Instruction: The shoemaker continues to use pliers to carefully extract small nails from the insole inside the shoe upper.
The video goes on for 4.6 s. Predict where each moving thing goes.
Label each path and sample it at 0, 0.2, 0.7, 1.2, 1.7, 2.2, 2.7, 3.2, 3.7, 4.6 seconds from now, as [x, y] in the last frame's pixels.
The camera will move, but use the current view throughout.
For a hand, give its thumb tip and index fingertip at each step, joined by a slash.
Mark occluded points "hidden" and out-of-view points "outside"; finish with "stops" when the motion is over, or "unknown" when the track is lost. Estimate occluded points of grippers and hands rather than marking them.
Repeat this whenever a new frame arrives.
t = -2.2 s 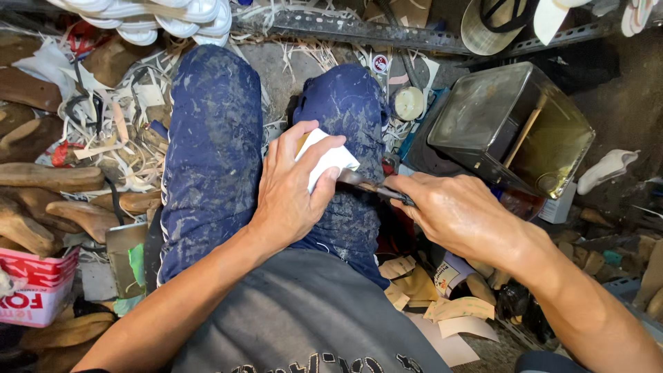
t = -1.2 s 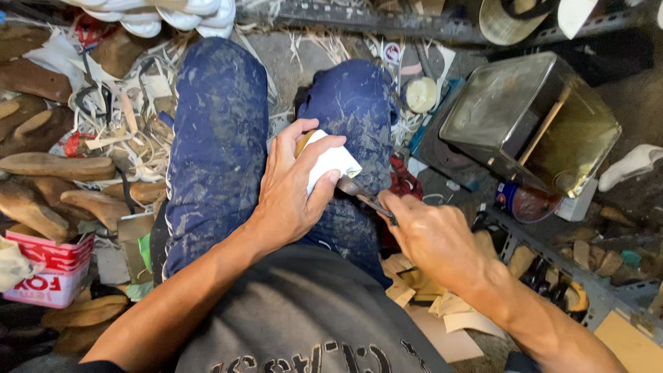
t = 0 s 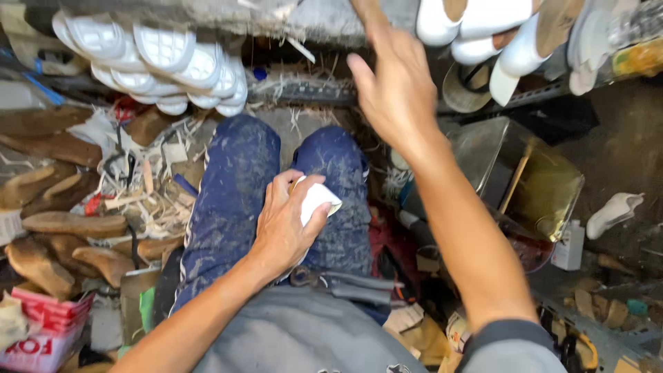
white shoe on wooden last: [317, 201] [314, 198] [301, 201] [291, 220] [289, 223] [289, 227] [285, 234] [295, 198] [304, 205] [293, 207]
wooden-handled cobbler's hammer: [368, 12] outside [370, 161] [384, 168] [375, 209] [337, 206] [327, 193] [448, 188] [421, 245] [374, 241]
left hand: [324, 208]/[321, 180] [321, 203]/[314, 174] [321, 205]/[264, 156] [301, 179]/[292, 151] [306, 191]/[295, 149] [310, 193]/[296, 152] [306, 193]/[295, 157] [327, 210]/[327, 138] [316, 213]/[306, 164] [297, 225]/[280, 191]
right hand: [359, 64]/outside outside [353, 183]/[352, 182] [364, 177]/[353, 203] [354, 208]/[340, 226] [321, 197]/[303, 167] [304, 193]/[295, 174] [425, 195]/[424, 184] [404, 239]/[400, 246] [354, 236]/[348, 224]

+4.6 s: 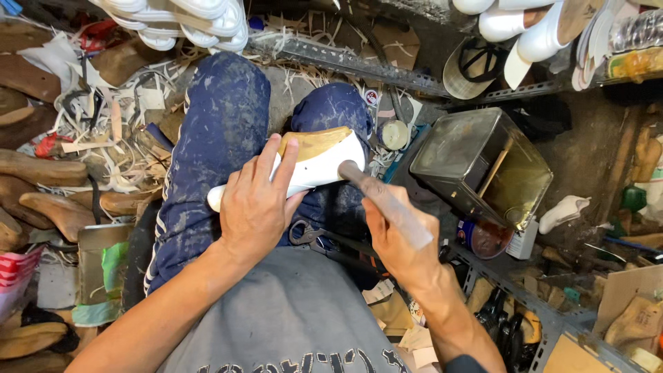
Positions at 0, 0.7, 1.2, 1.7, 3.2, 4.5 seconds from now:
white shoe on wooden last: [302, 163] [303, 165] [302, 164] [311, 166] [304, 179] [302, 159]
metal pincer pliers: [329, 247] [329, 247] [329, 247] [329, 237] [350, 248] [361, 226]
wooden-handled cobbler's hammer: [386, 204] [457, 106] outside outside stops
left hand: [303, 184]/[293, 143] [302, 185]/[281, 130] [309, 195]/[273, 124] [305, 190]/[288, 151] [305, 197]/[302, 161] [287, 169]/[281, 140]
right hand: [369, 197]/[364, 184] [415, 111]/[412, 92] outside [337, 242]/[351, 238] [345, 254]/[344, 249] [356, 233]/[354, 226]

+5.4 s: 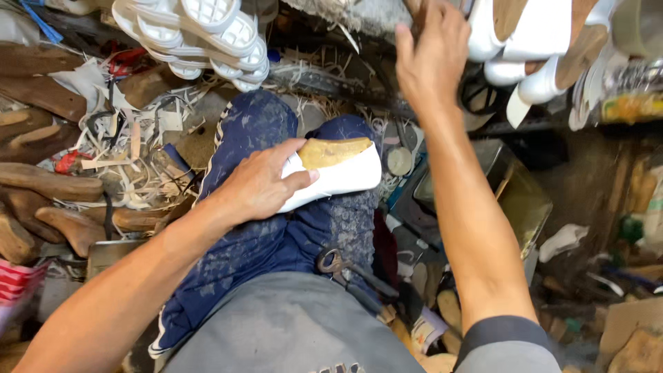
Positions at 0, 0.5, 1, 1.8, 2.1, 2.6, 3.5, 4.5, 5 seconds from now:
white shoe on wooden last: [323, 172] [317, 168] [320, 172] [318, 170] [316, 169] [316, 169] [315, 170] [322, 165] [317, 160]
wooden-handled cobbler's hammer: [416, 10] [454, 102] [374, 208] [389, 205] [410, 200] [444, 180] [431, 131] [392, 184] [463, 122]
left hand: [314, 176]/[307, 143] [307, 169]/[303, 145] [307, 171]/[307, 147] [302, 169]/[304, 144] [301, 171]/[302, 143] [290, 148]/[308, 142] [283, 153]/[303, 140] [298, 161]/[307, 141] [298, 157]/[300, 132]
right hand: [401, 26]/[425, 10] [432, 139]/[422, 118] [336, 196]/[336, 176] [349, 187]/[344, 170] [384, 211]/[382, 204] [408, 182]/[413, 189] [412, 145]/[419, 124] [350, 188]/[346, 178] [434, 140]/[421, 138]

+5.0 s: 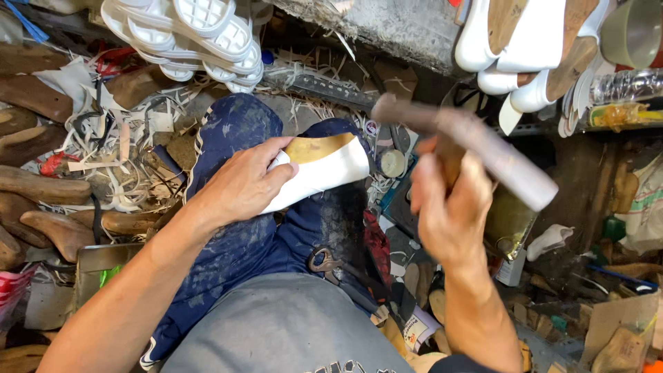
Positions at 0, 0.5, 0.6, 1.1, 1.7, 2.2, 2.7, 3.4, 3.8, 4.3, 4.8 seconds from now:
white shoe on wooden last: [313, 170] [303, 173] [304, 181] [297, 176] [301, 181] [312, 191] [318, 181] stops
wooden-handled cobbler's hammer: [459, 140] [420, 8] outside [442, 39] [442, 39] [442, 39] outside outside outside [356, 10] [356, 10]
left hand: [294, 169]/[295, 141] [286, 209]/[296, 135] [289, 211]/[292, 142] [290, 209]/[304, 170] [304, 191]/[299, 184] [299, 203]/[304, 168] [301, 189]/[297, 157] [298, 189]/[297, 160] stops

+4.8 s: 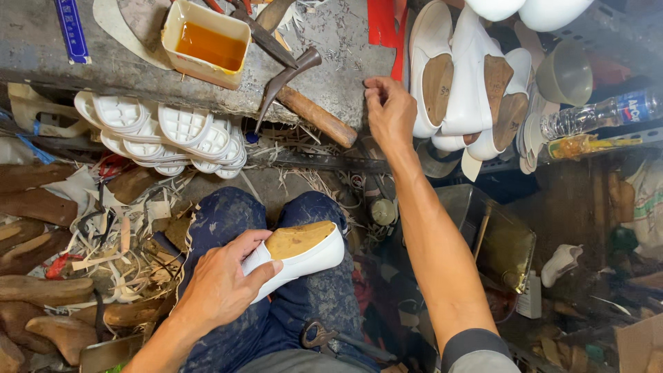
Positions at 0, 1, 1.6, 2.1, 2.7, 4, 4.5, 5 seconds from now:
white shoe on wooden last: [293, 255] [288, 257] [284, 260] [280, 263] [281, 264] [286, 257] stops
wooden-handled cobbler's hammer: [305, 108] [305, 108] [305, 108] [305, 108] [305, 108] [340, 115] [360, 318] [364, 282]
left hand: [275, 267]/[272, 238] [272, 266]/[271, 236] [270, 272]/[275, 239] [269, 278]/[274, 241] [270, 281]/[275, 243] [264, 265]/[271, 235] [271, 264]/[276, 237] [272, 264]/[277, 238]
right hand: [372, 90]/[366, 83] [317, 218]/[321, 217] [285, 271]/[285, 271] [285, 274]/[286, 274] [283, 276]/[284, 276] [336, 128]/[328, 132] [338, 324]/[344, 278] [340, 290]/[338, 291]

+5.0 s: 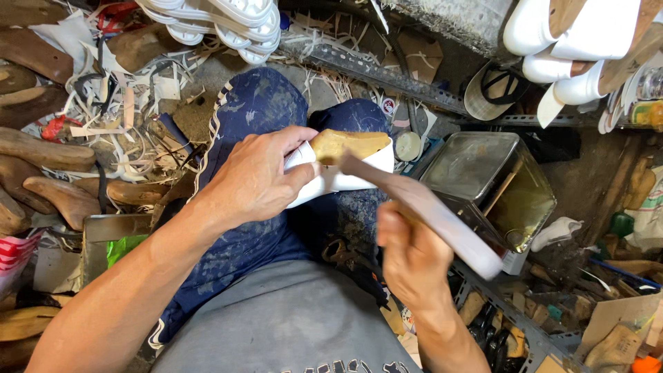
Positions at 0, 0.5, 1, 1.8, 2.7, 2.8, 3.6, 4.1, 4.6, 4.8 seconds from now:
white shoe on wooden last: [334, 166] [332, 164] [333, 168] [330, 169] [329, 163] [326, 158] [344, 154] [378, 155] [348, 252] [351, 261]
wooden-handled cobbler's hammer: [414, 210] [389, 191] [383, 197] [391, 208] [416, 217] [443, 223] [473, 203] outside outside outside
left hand: [314, 170]/[320, 141] [313, 170]/[318, 139] [312, 170]/[319, 141] [300, 147]/[317, 149] [301, 139]/[319, 141] [300, 137]/[318, 138] [339, 152]/[316, 127] [388, 189]/[422, 117] [343, 286]/[311, 224] [340, 292]/[311, 248]
right hand: [397, 213]/[387, 214] [374, 195]/[362, 220] [376, 198]/[361, 195] [373, 204]/[356, 191] [393, 203]/[376, 184] [410, 206]/[390, 178] [436, 202]/[428, 190] outside [371, 240]/[379, 242] [357, 270]/[363, 255]

